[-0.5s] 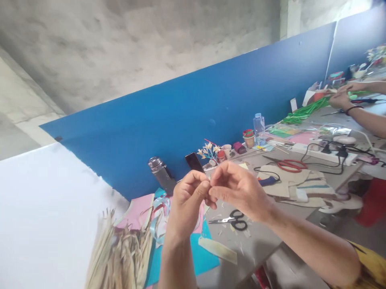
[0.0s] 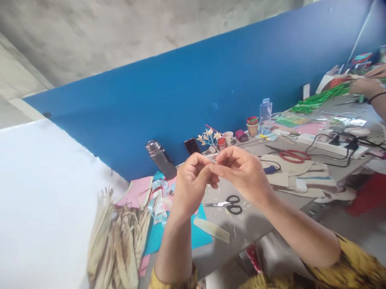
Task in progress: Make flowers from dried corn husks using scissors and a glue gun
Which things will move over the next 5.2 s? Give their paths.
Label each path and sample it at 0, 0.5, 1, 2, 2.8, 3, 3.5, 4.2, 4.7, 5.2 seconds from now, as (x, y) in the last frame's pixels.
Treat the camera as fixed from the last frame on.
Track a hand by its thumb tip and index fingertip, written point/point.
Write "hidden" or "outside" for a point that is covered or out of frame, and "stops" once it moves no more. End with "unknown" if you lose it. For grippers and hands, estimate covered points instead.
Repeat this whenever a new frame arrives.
pale tapered corn husk: (189, 189) (189, 189) (195, 195) (208, 209) (198, 188) (200, 189) (199, 185) (205, 180) (197, 188) (180, 195)
left hand: (219, 165)/(212, 171) (191, 162)/(192, 164) (188, 193)/(193, 194) (204, 193)/(201, 198) (198, 189)/(195, 191) (204, 192)/(201, 196) (206, 195)/(199, 199) (211, 195)/(208, 207) (205, 192)/(203, 198) (195, 191)/(195, 200)
right hand: (212, 167)/(221, 165) (231, 183)/(230, 180) (205, 194)/(212, 205) (199, 189)/(203, 192) (201, 190)/(205, 197) (204, 187)/(207, 193) (205, 184)/(206, 189) (207, 179)/(208, 184) (202, 184)/(202, 188) (201, 194)/(204, 200)

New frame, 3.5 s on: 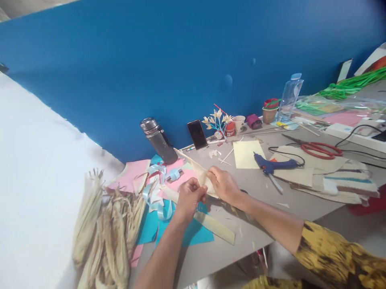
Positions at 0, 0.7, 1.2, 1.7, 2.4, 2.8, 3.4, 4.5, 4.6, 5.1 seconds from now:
black-handled scissors: (243, 192) (243, 192) (243, 192) (243, 192) (229, 197) (202, 206) (200, 203) (230, 189) (230, 191) (233, 192)
pale tapered corn husk: (201, 174) (209, 168) (199, 177) (178, 184) (163, 191) (160, 198) (163, 196) (194, 180) (198, 182) (202, 193)
left hand: (209, 187)/(200, 191) (215, 188)/(210, 201) (208, 184)/(205, 189) (196, 182)/(195, 191) (185, 178)/(186, 185) (181, 180)/(186, 184) (188, 183)/(192, 184) (209, 193)/(205, 194) (212, 195)/(208, 197) (197, 180)/(197, 189)
right hand: (208, 173)/(209, 179) (211, 169)/(212, 174) (205, 174)/(204, 179) (203, 185)/(206, 192) (233, 197)/(233, 197) (199, 208)/(207, 206) (197, 206)/(211, 213) (239, 197)/(239, 191) (239, 195)/(238, 191) (198, 176)/(203, 182)

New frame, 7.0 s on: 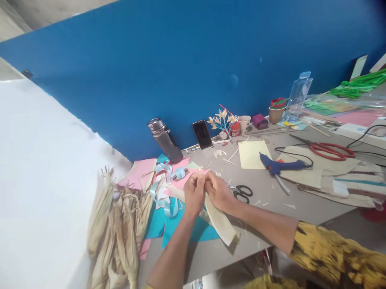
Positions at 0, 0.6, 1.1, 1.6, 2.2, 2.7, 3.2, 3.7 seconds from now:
black-handled scissors: (238, 191) (238, 191) (238, 191) (238, 191) (233, 188) (233, 188) (218, 200) (222, 200)
pale tapered corn husk: (217, 215) (225, 217) (223, 219) (208, 221) (202, 206) (202, 212) (208, 215) (207, 217)
left hand: (197, 175)/(199, 186) (203, 179)/(204, 190) (202, 179)/(201, 191) (194, 176)/(194, 191) (200, 180)/(200, 186) (201, 181)/(200, 187) (202, 182)/(201, 187) (205, 184)/(203, 189)
right hand: (205, 180)/(207, 186) (205, 180)/(208, 191) (205, 180)/(211, 190) (200, 190)/(207, 197) (235, 191)/(239, 189) (234, 192)/(238, 197) (214, 206)/(230, 207) (217, 205)/(233, 214)

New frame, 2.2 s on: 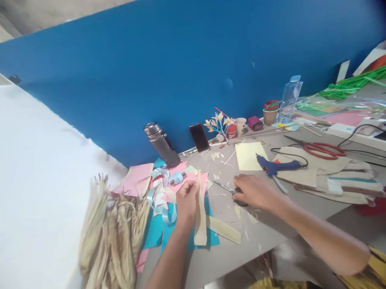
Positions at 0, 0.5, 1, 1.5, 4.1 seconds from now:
black-handled scissors: (232, 191) (231, 190) (218, 202) (221, 202) hidden
pale tapered corn husk: (201, 211) (201, 217) (207, 220) (206, 222) (176, 181)
right hand: (234, 194)/(237, 191) (233, 195)/(237, 199) (213, 210)/(229, 211) (216, 209)/(232, 218) unknown

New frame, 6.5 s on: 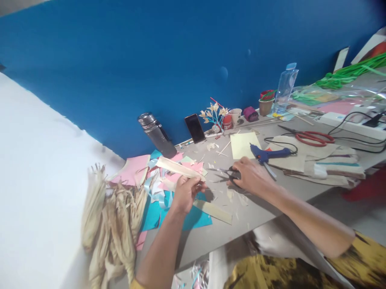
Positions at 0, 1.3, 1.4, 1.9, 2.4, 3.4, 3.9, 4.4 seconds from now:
pale tapered corn husk: (179, 169) (204, 153) (205, 156) (216, 145) (204, 174) (218, 172) (216, 170) (215, 189)
narrow corn husk strip: hidden hidden hidden hidden hidden (205, 180) (201, 191) hidden
left hand: (203, 178)/(203, 179) (199, 168)/(198, 177) (200, 168)/(200, 178) (198, 162)/(198, 160) (195, 171)/(194, 175) (201, 174)/(199, 178) (188, 167)/(183, 166) (205, 168)/(203, 173)
right hand: (229, 181)/(235, 173) (196, 162)/(202, 167) (199, 162)/(202, 167) (203, 153)/(205, 156) (202, 174)/(199, 170) (208, 155)/(213, 162) (210, 147)/(214, 149) (202, 165)/(205, 168)

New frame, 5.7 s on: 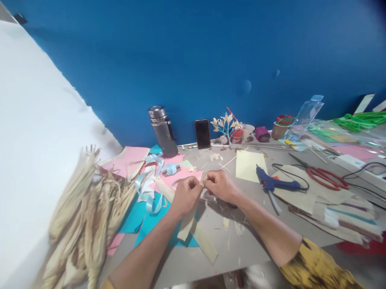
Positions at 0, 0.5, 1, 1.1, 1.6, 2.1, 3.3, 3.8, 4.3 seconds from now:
pale tapered corn husk: (188, 219) (185, 220) (185, 219) (185, 220) (186, 219) (187, 220) (202, 186) (202, 184) (203, 183)
right hand: (206, 185)/(206, 190) (207, 184)/(204, 185) (208, 184)/(205, 184) (208, 186)/(205, 189) (207, 185)/(203, 187) (206, 182)/(203, 185) (205, 176)/(204, 180) (204, 187)/(204, 189) (213, 176)/(207, 166)

